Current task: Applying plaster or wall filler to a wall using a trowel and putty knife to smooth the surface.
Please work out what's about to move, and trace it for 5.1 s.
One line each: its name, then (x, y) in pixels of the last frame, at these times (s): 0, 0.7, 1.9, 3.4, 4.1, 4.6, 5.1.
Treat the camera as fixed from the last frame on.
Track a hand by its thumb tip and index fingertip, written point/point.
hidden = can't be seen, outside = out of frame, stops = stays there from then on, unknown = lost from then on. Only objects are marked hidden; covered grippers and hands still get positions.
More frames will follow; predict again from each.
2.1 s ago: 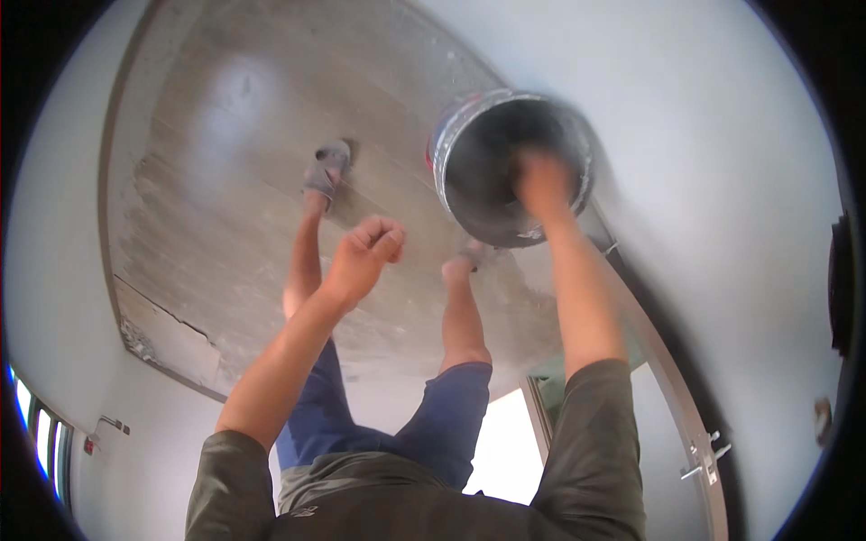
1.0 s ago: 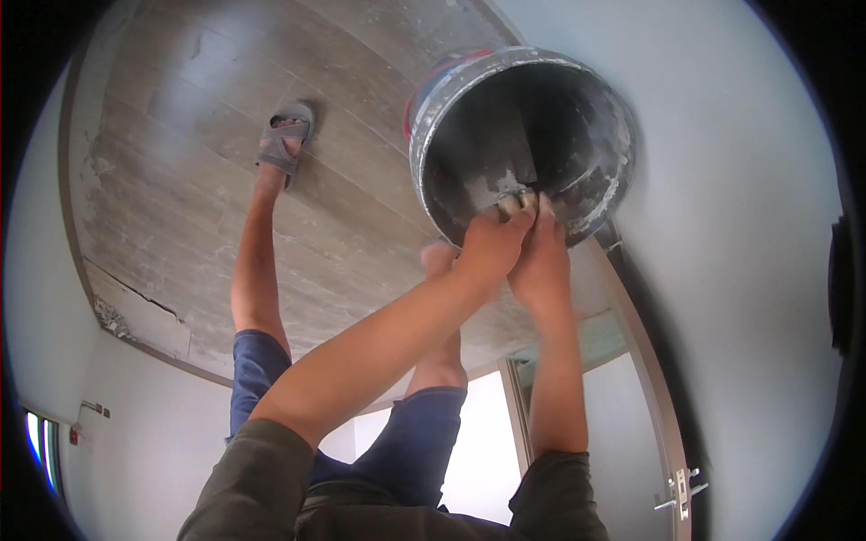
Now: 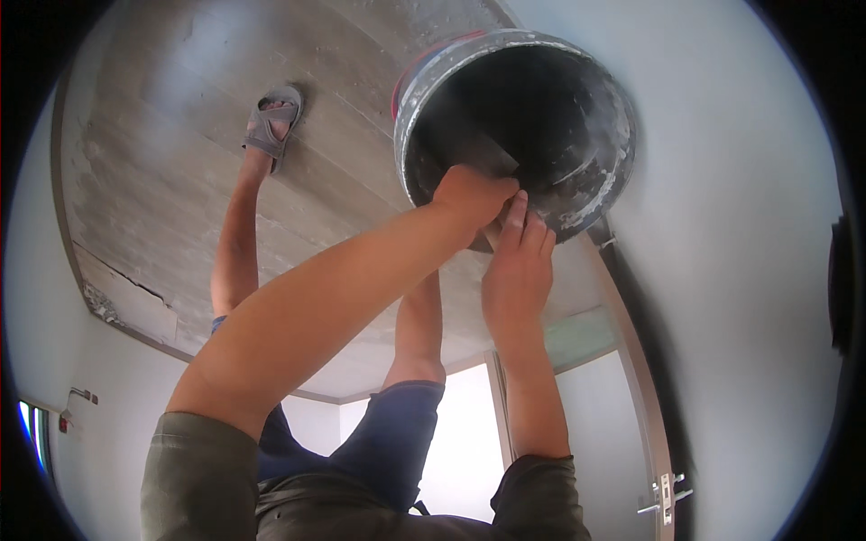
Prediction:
dark rectangular trowel: (487, 160) (506, 148) (397, 276) (347, 275) (615, 349) (660, 532) hidden
plaster-stained trowel with wooden handle: hidden (553, 223) (506, 152) (489, 146) (650, 501) outside outside
left hand: (513, 185)/(499, 205) (536, 186)/(534, 184) (361, 329)/(361, 302) (332, 340)/(347, 327) (551, 420)/(561, 395) outside/(584, 538) outside
right hand: (504, 241)/(525, 194) (564, 293)/(591, 250) (501, 177)/(505, 186) (516, 183)/(526, 175) (554, 532)/(601, 519) outside outside

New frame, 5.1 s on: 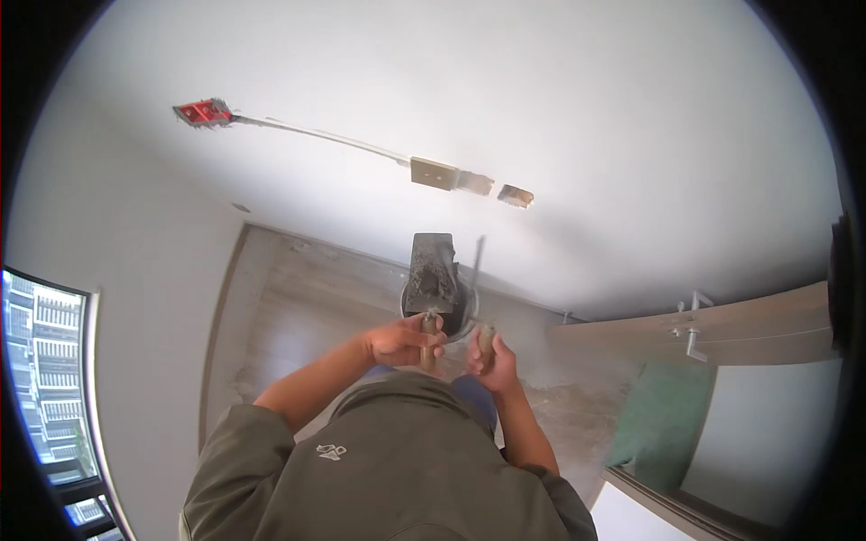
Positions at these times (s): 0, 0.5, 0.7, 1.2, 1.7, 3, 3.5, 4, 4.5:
dark rectangular trowel: (432, 287) (455, 287) (449, 270) (471, 233) (482, 237) (500, 230) stops
plaster-stained trowel with wooden handle: (475, 295) (493, 346) (527, 298) (580, 270) (582, 261) (552, 263) (549, 223) (570, 219) (536, 226)
left hand: (434, 342)/(441, 328) (472, 341)/(474, 327) (482, 318)/(479, 305) (510, 270)/(504, 259) (527, 270)/(521, 261) (547, 245)/(544, 243) stops
right hand: (502, 329)/(476, 331) (526, 333)/(507, 342) (554, 328)/(536, 334) (589, 324)/(583, 310) (585, 319)/(590, 297) (573, 308)/(568, 286) (562, 259)/(554, 257) (574, 258)/(561, 247) (549, 262)/(534, 256)

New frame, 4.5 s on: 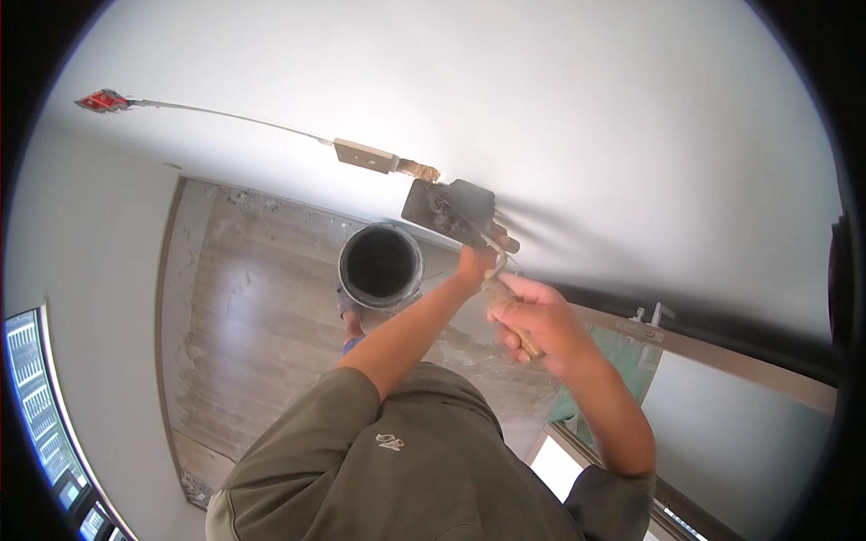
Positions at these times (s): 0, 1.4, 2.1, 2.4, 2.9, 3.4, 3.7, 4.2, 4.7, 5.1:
plaster-stained trowel with wooden handle: (491, 252) (526, 273) (498, 280) (495, 274) (511, 233) (532, 242) (526, 256) (500, 267) (477, 281) (492, 291)
right hand: (499, 308)/(483, 283) (525, 334)/(518, 297) (504, 339)/(510, 301) (487, 328)/(490, 297) (508, 271)/(507, 267) (536, 303)/(517, 279) (529, 322)/(525, 291) (488, 321)/(502, 286) (469, 336)/(486, 299) (483, 352)/(494, 318)

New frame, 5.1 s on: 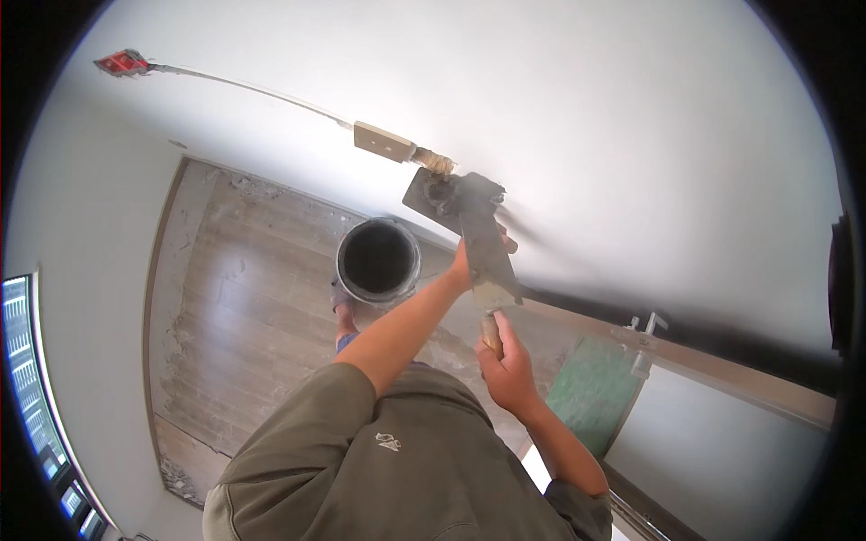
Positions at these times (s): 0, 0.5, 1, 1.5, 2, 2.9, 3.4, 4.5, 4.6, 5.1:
dark rectangular trowel: (445, 204) (434, 196) (430, 192) (422, 192) (447, 197) (440, 195) stops
plaster-stained trowel with wooden handle: (494, 287) (486, 277) (452, 241) (447, 186) (456, 227) (456, 196) (431, 222) (457, 185) (464, 190) (496, 245)
left hand: (504, 239)/(500, 231) (497, 233)/(492, 226) (500, 235)/(492, 227) (474, 241)/(484, 229) (491, 233)/(487, 226) stops
right hand: (483, 346)/(494, 313) (491, 335)/(493, 300) (445, 308)/(441, 282) (478, 227)/(460, 224) (454, 278)/(433, 260) (452, 230)/(446, 229) (417, 277)/(411, 253) (460, 225)/(446, 227) (469, 239)/(449, 232) (506, 314)/(498, 276)

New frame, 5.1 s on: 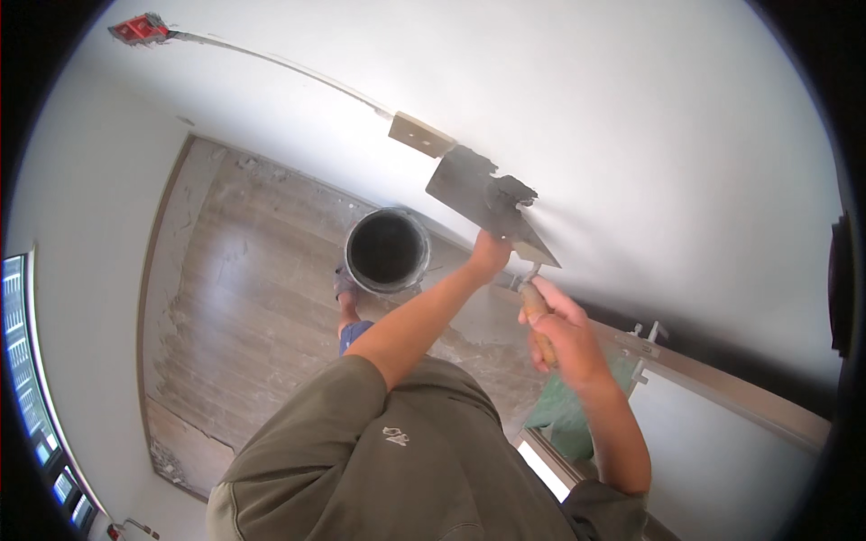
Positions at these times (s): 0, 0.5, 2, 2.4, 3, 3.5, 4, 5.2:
dark rectangular trowel: (470, 192) (470, 195) (486, 198) (474, 195) stops
plaster-stained trowel with wooden handle: (533, 252) (509, 259) (541, 202) (520, 235) (525, 201) (560, 261) (556, 229) (555, 241)
right hand: (540, 319)/(530, 281) (499, 315)/(506, 283) (548, 242)/(517, 221) (537, 282)/(512, 254) (544, 238)/(518, 225) (578, 318)/(553, 286) (571, 261)/(543, 253) (571, 290)/(541, 270)

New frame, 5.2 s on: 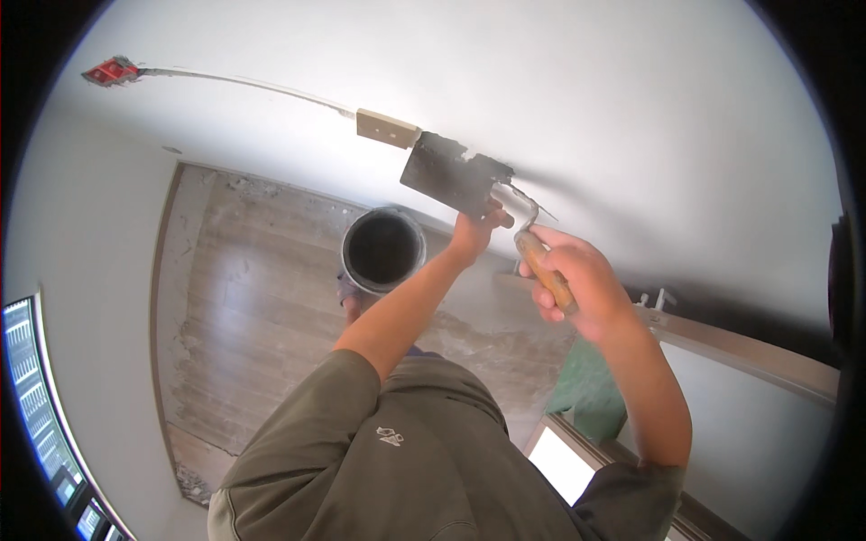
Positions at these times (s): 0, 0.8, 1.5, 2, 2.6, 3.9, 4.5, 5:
dark rectangular trowel: (451, 181) (447, 184) (434, 216) (433, 204) (418, 228) (376, 293) (367, 302) (369, 283)
plaster-stained trowel with wooden handle: (524, 210) (557, 243) (533, 276) (487, 239) (495, 269) hidden (390, 256) (423, 252)
left hand: (502, 215)/(497, 207) (497, 217)/(494, 209) (475, 257)/(472, 246) (472, 239)/(474, 230) (455, 263)/(453, 252) (370, 311)/(374, 317) (361, 324)/(370, 328) (375, 309)/(379, 311)
right hand: (546, 258)/(516, 243) (578, 329)/(553, 283) (520, 332)/(531, 297) (465, 287)/(479, 258) (482, 318)/(499, 290) (400, 248)/(402, 248) (401, 260)/(405, 255) (439, 284)/(444, 274)

